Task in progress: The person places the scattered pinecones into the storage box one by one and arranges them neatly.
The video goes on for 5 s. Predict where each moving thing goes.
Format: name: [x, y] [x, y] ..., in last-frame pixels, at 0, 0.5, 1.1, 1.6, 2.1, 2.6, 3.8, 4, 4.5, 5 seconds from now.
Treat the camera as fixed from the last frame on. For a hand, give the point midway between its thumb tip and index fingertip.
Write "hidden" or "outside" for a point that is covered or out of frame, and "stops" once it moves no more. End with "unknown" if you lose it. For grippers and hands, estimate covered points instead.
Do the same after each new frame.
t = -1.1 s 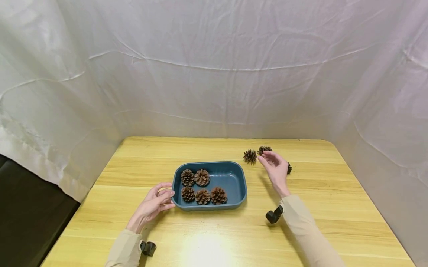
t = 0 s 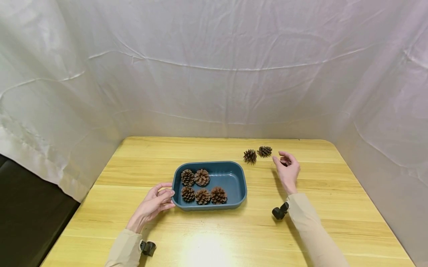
brown pinecone: [284, 163] [284, 163] [284, 167] [285, 166] [285, 165] [285, 165] [284, 163] [284, 163] [281, 161] [277, 159]
right hand: [278, 155] [286, 157] [286, 159] [284, 161] [283, 160] [282, 161] [283, 160] [282, 160] [278, 157] [274, 155]

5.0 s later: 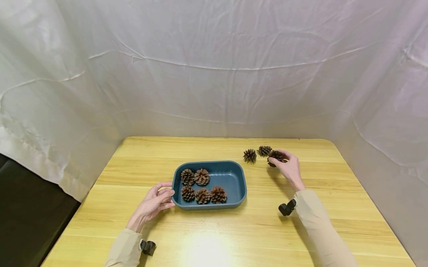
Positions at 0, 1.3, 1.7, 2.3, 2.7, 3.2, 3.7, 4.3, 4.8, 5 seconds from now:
brown pinecone: [276, 158] [264, 155] [257, 156] [249, 158] [243, 159] [235, 162] [229, 165] [224, 169] [222, 171] [221, 172]
right hand: [274, 154] [262, 152] [257, 152] [248, 155] [242, 157] [234, 158] [227, 163] [221, 168] [219, 171] [218, 172]

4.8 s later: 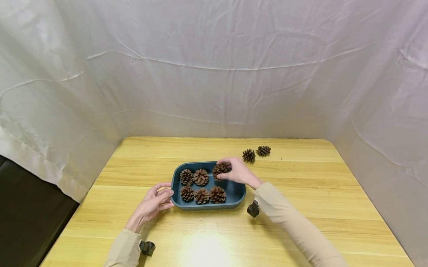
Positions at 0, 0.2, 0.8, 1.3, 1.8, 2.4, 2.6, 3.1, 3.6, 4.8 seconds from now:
right hand: [218, 171] [217, 172] [215, 173] [216, 171] [217, 170] [222, 164] [224, 163] [233, 156] [242, 152] [251, 153]

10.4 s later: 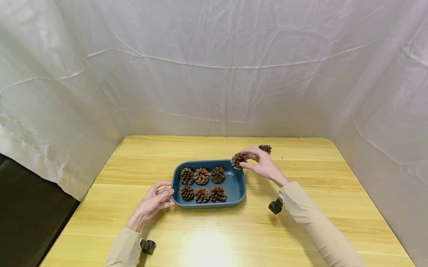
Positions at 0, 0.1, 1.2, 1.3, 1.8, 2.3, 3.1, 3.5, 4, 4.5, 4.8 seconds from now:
brown pinecone: [239, 161] [237, 162] [234, 175] [234, 175] [234, 179] [234, 184] [234, 192] stops
right hand: [241, 159] [240, 160] [235, 174] [235, 175] [234, 178] [233, 182] [234, 187] stops

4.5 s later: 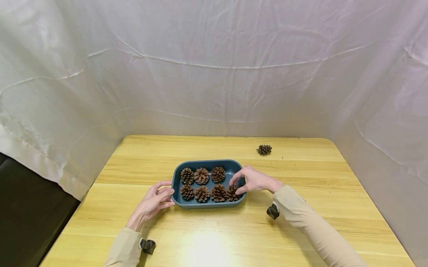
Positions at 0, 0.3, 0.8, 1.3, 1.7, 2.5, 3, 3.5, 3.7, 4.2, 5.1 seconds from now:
right hand: [233, 190] [233, 190] [233, 189] [233, 184] [234, 179] [243, 163] [252, 155] [261, 152] stops

